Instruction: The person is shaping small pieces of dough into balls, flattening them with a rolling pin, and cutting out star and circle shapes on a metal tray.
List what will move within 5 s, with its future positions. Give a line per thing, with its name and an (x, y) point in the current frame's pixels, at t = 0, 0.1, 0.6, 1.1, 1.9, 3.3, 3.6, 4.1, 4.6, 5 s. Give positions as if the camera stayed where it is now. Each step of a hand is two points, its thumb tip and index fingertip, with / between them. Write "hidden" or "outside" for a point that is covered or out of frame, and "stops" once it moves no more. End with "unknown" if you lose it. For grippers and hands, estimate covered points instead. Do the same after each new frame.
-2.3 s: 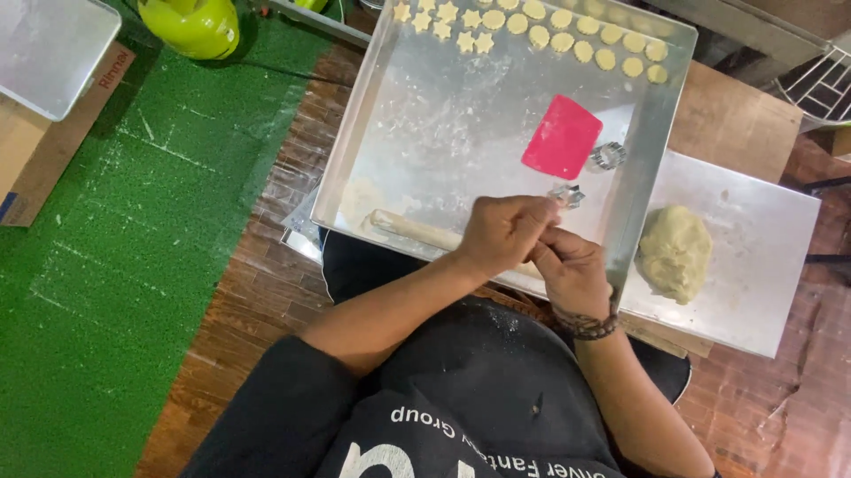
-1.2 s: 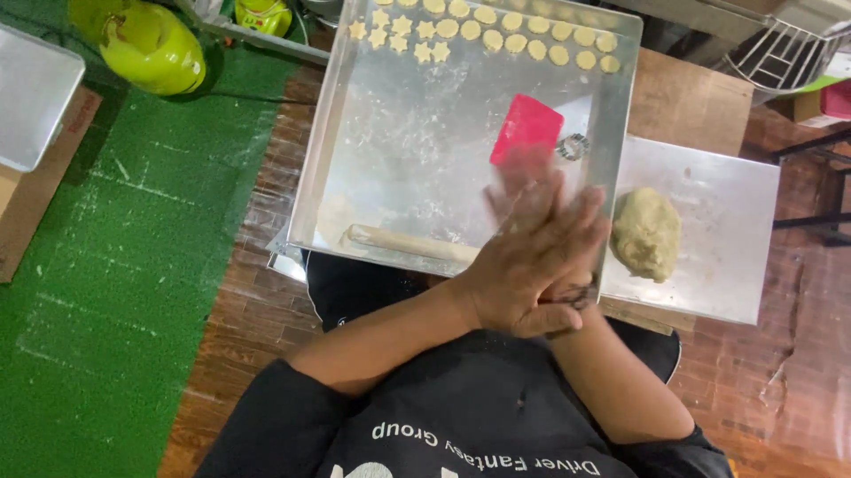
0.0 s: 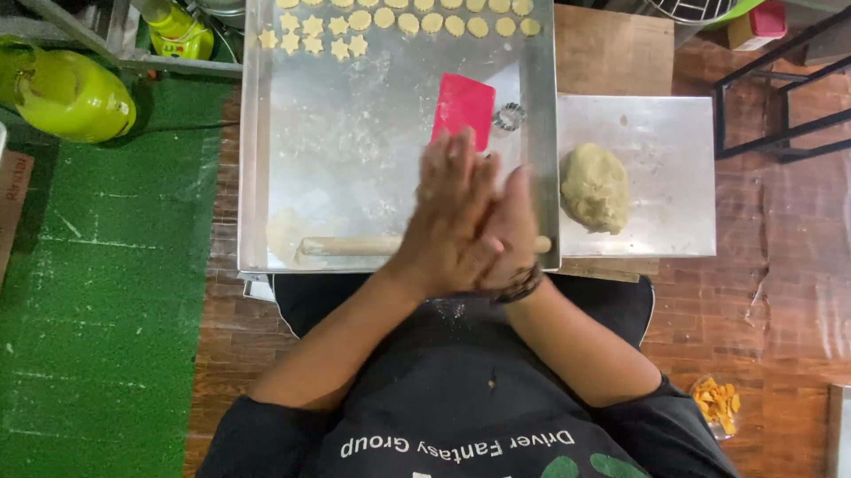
left hand: (509, 247)/(500, 156) (540, 311)/(548, 205) (500, 233)/(493, 143) (524, 289)/(533, 190) (487, 225)/(490, 145) (499, 240)/(490, 162) (495, 241)/(493, 160) (519, 287)/(535, 193) (506, 247)/(497, 161) (527, 286)/(531, 186)
right hand: (521, 184)/(472, 135) (521, 171)/(466, 130) (530, 167)/(474, 127) (548, 179)/(507, 149) (555, 192)/(512, 163) (542, 198)/(497, 171) (542, 199)/(496, 173) (544, 200)/(498, 175) (537, 200)/(490, 176) (535, 200)/(488, 177)

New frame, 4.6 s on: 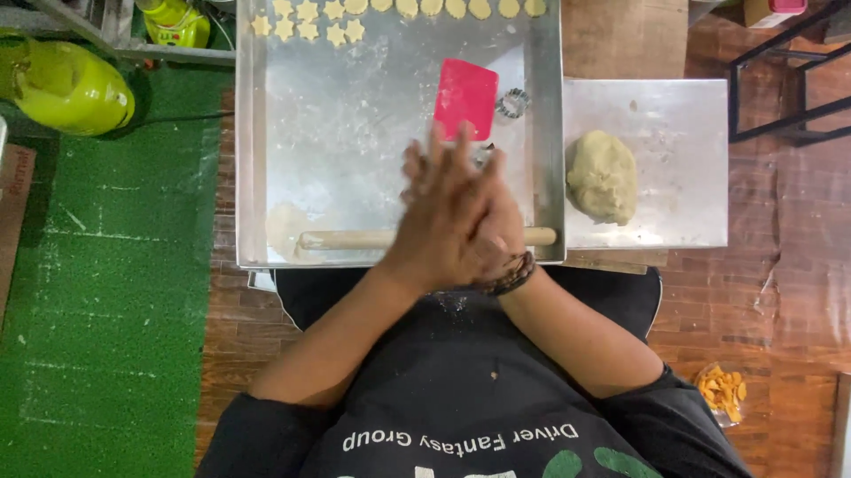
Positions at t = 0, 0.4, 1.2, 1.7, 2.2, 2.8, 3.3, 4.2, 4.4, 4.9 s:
left hand: (514, 244)/(504, 154) (536, 284)/(540, 181) (499, 248)/(493, 157) (513, 248)/(502, 162) (482, 208)/(486, 139) (506, 238)/(501, 154) (487, 208)/(468, 134) (415, 245)/(410, 231) (410, 250)/(410, 242) (414, 239)/(420, 221)

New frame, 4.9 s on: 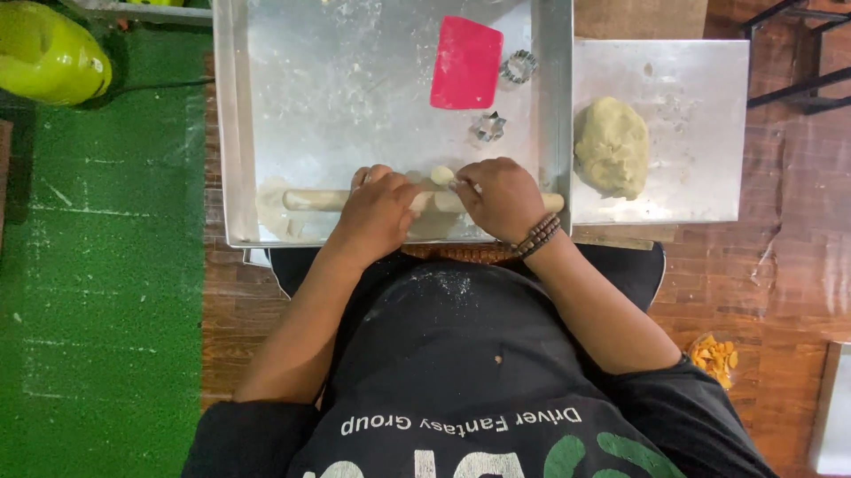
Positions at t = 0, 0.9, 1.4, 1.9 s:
wooden rolling pin: (424, 200) (422, 195) (426, 179) (425, 163)
left hand: (412, 214)/(417, 194) (409, 206)/(414, 187) (420, 192)/(416, 175) (403, 113)/(404, 102)
right hand: (460, 184)/(458, 177) (450, 151)/(449, 145) (448, 136)/(451, 108) (446, 100)/(460, 80)

